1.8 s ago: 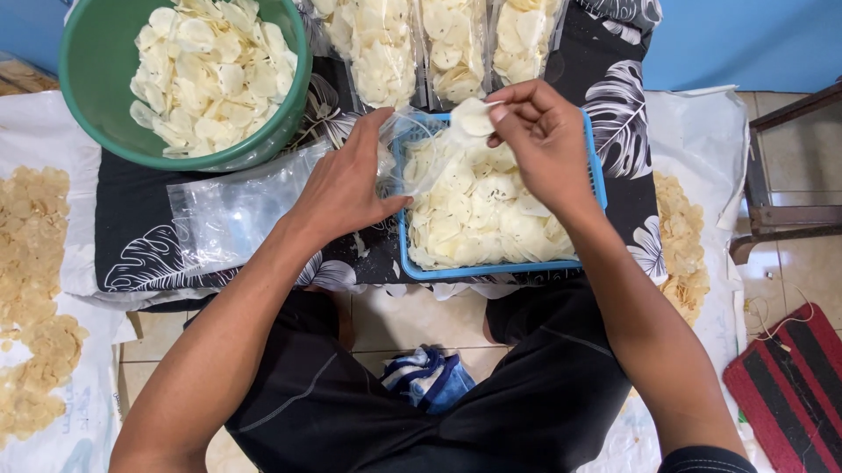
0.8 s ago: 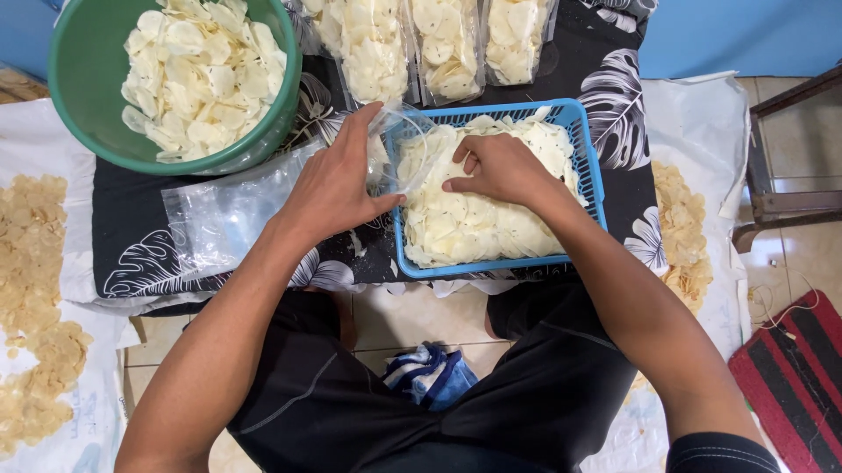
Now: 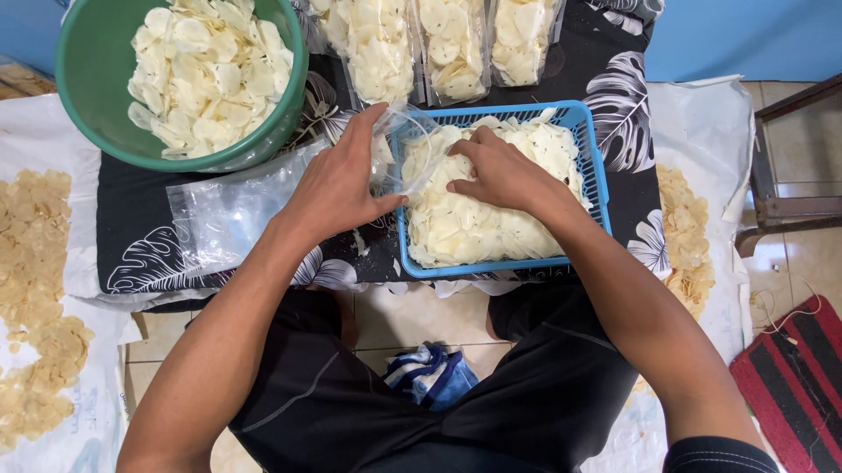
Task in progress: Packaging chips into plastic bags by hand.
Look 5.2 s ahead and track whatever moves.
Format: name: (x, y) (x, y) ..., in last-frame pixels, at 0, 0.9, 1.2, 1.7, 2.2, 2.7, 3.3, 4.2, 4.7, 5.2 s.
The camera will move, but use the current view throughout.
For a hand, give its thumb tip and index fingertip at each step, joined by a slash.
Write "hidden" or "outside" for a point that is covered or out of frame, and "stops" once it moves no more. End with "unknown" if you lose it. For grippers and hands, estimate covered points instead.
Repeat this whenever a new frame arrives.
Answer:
clear plastic zip bag: (400, 148) (398, 150) (398, 148) (384, 134) (395, 147) (400, 146) stops
pinch of pale chips: hidden (483, 103) (440, 148) hidden hidden hidden hidden hidden hidden hidden
pinch of pale chips: hidden hidden hidden hidden (480, 140) (481, 117) hidden hidden hidden hidden
pinch of pale chips: hidden hidden hidden hidden hidden hidden hidden hidden (468, 164) (485, 95)
left hand: (394, 198)/(382, 107) (397, 204)/(380, 107) (398, 204)/(381, 108) (400, 183)/(361, 93) (401, 191)/(379, 104) stops
right hand: (455, 186)/(454, 158) (487, 111)/(485, 75) (434, 141)/(448, 113) (489, 125)/(494, 119) (495, 141)/(493, 134) (496, 118)/(495, 107) (491, 128)/(486, 116) (450, 191)/(452, 170) (474, 169)/(472, 166) (491, 106)/(496, 100)

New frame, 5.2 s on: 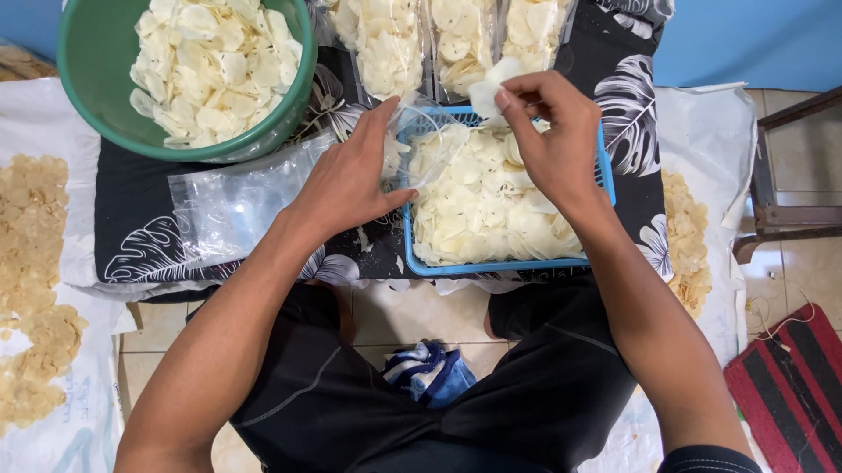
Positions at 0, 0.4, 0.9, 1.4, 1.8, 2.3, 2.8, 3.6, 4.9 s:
pinch of pale chips: (493, 89) (435, 126) hidden hidden hidden hidden hidden hidden hidden
pinch of pale chips: hidden hidden hidden hidden hidden hidden (475, 140) (466, 119) hidden
left hand: (407, 197)/(389, 100) (402, 192)/(394, 104) (402, 192)/(392, 104) (398, 180)/(372, 97) (401, 185)/(372, 96) (402, 186)/(373, 97) (402, 187)/(375, 97) (400, 188)/(380, 101) (401, 191)/(382, 101)
right hand: (499, 100)/(504, 95) (440, 147)/(432, 135) (464, 133)/(458, 144) (489, 153)/(487, 140) (481, 157)/(481, 151) (471, 169)/(473, 163) (490, 142)/(494, 134) (487, 116)/(485, 115) (447, 125)/(432, 114)

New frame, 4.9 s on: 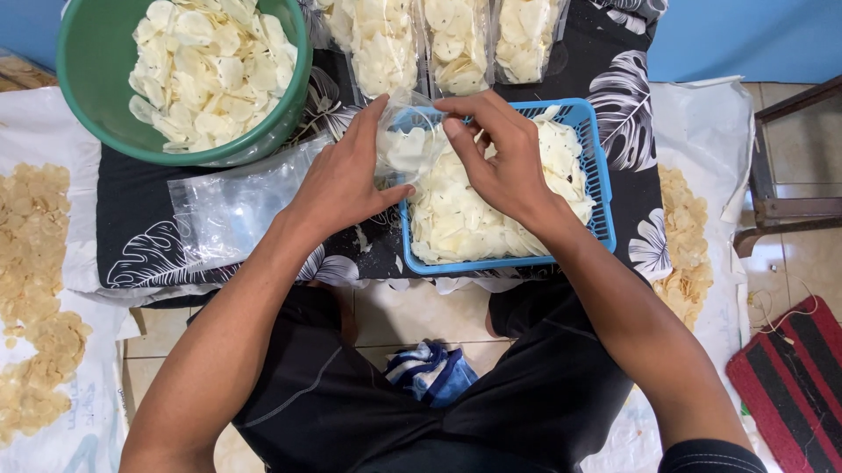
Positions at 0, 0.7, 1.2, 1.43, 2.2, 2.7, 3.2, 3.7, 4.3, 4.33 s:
clear plastic zip bag: (405, 142) (391, 135) (394, 143) (396, 140) (383, 125) (388, 141) (390, 143) (396, 144) stops
pinch of pale chips: hidden hidden hidden hidden hidden hidden (472, 159) (482, 103) hidden hidden
left hand: (402, 190)/(382, 99) (399, 176)/(366, 92) (398, 188)/(375, 97) (399, 189)/(375, 97) (396, 173)/(349, 74) (395, 184)/(365, 97) (397, 190)/(370, 99) stops
right hand: (447, 123)/(432, 112) (373, 247)/(385, 240) (379, 254)/(387, 254) (369, 268)/(371, 260) (488, 110)/(482, 107) (449, 207)/(444, 177) (484, 156)/(478, 145) (497, 100)/(493, 80) (450, 131)/(435, 112) (455, 126)/(441, 108)

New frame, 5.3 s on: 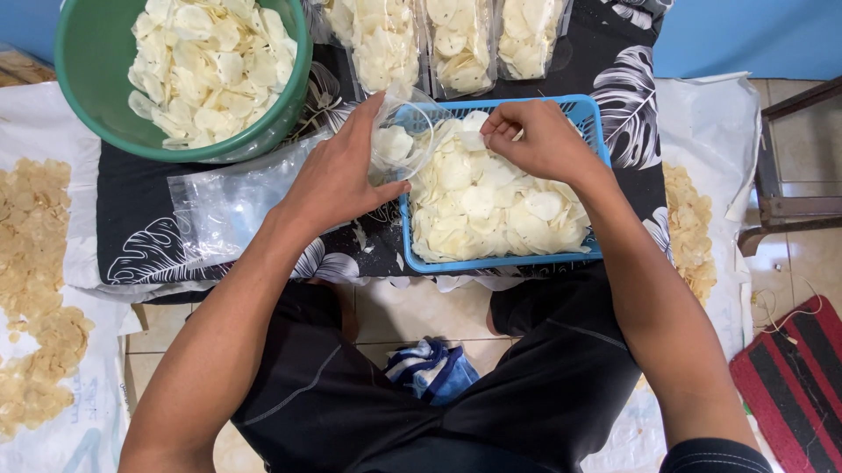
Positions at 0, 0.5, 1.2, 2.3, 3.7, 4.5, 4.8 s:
clear plastic zip bag: (399, 139) (400, 139) (400, 140) (399, 138) (403, 140) (377, 119) (388, 132)
pinch of pale chips: hidden hidden (477, 89) (397, 139) hidden hidden hidden
left hand: (398, 185)/(380, 96) (400, 188)/(376, 95) (401, 191)/(378, 94) (399, 191)/(376, 95) (402, 193)/(380, 96) (394, 163)/(343, 71) (394, 174)/(361, 91)
right hand: (497, 143)/(489, 139) (506, 169)/(492, 159) (497, 98)/(497, 94) (480, 149)/(479, 134) (444, 132)/(439, 118) (502, 112)/(495, 100) (478, 238)/(451, 204)

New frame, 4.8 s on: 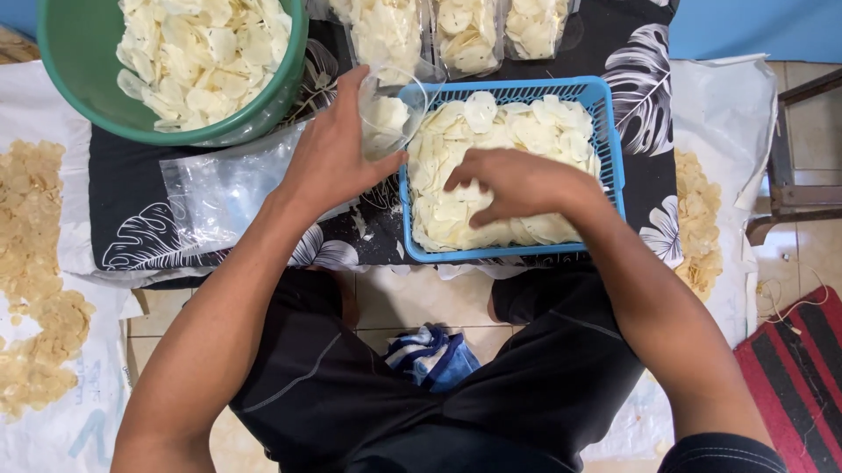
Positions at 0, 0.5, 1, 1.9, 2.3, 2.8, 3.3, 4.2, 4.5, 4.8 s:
left hand: (396, 159)/(361, 71) (398, 164)/(364, 72) (396, 170)/(365, 81) (375, 176)/(370, 110) (375, 177)/(370, 111) (382, 182)/(367, 115) (377, 177)/(360, 73) (386, 173)/(366, 103) stops
right hand: (482, 227)/(455, 192) (461, 232)/(454, 214) (505, 137)/(486, 127) (464, 160)/(459, 144) (461, 165)/(461, 149) (502, 73)/(512, 61) (461, 104)/(448, 68) (513, 158)/(512, 141) (501, 116)/(485, 107) (472, 132)/(460, 123)

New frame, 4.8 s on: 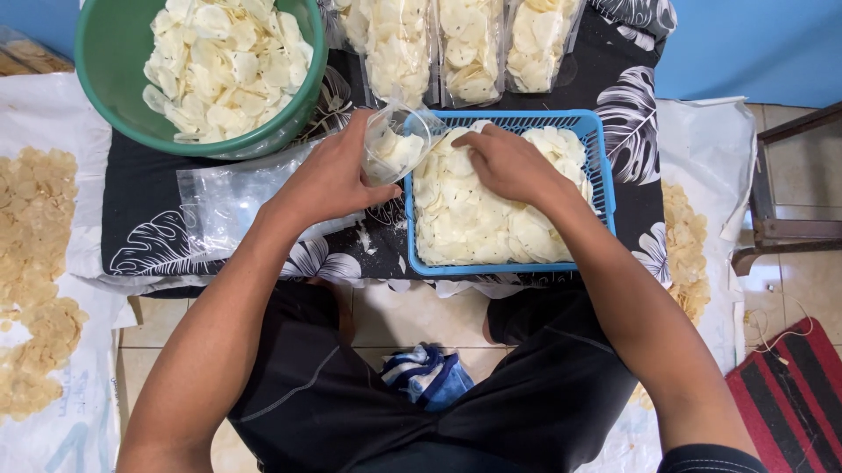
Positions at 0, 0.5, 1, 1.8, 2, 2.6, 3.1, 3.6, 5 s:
clear plastic zip bag: (397, 145) (397, 146) (398, 147) (401, 147) (400, 148) (396, 149) (397, 148) (399, 149) (380, 127)
pinch of pale chips: hidden hidden hidden hidden hidden hidden (479, 159) (491, 144) hidden
left hand: (393, 193)/(378, 127) (391, 192)/(379, 128) (388, 199)/(381, 123) (393, 199)/(377, 133) (392, 196)/(378, 133) (392, 196)/(377, 135) (392, 199)/(378, 136) (388, 197)/(377, 136) (379, 178)/(369, 107)
right hand: (473, 157)/(462, 148) (466, 182)/(466, 158) (482, 110)/(496, 95) (491, 103)/(499, 83) (572, 133)/(572, 128) (518, 165)/(523, 148) (505, 156)/(503, 144) (502, 141)/(503, 133) (504, 89)/(487, 91)

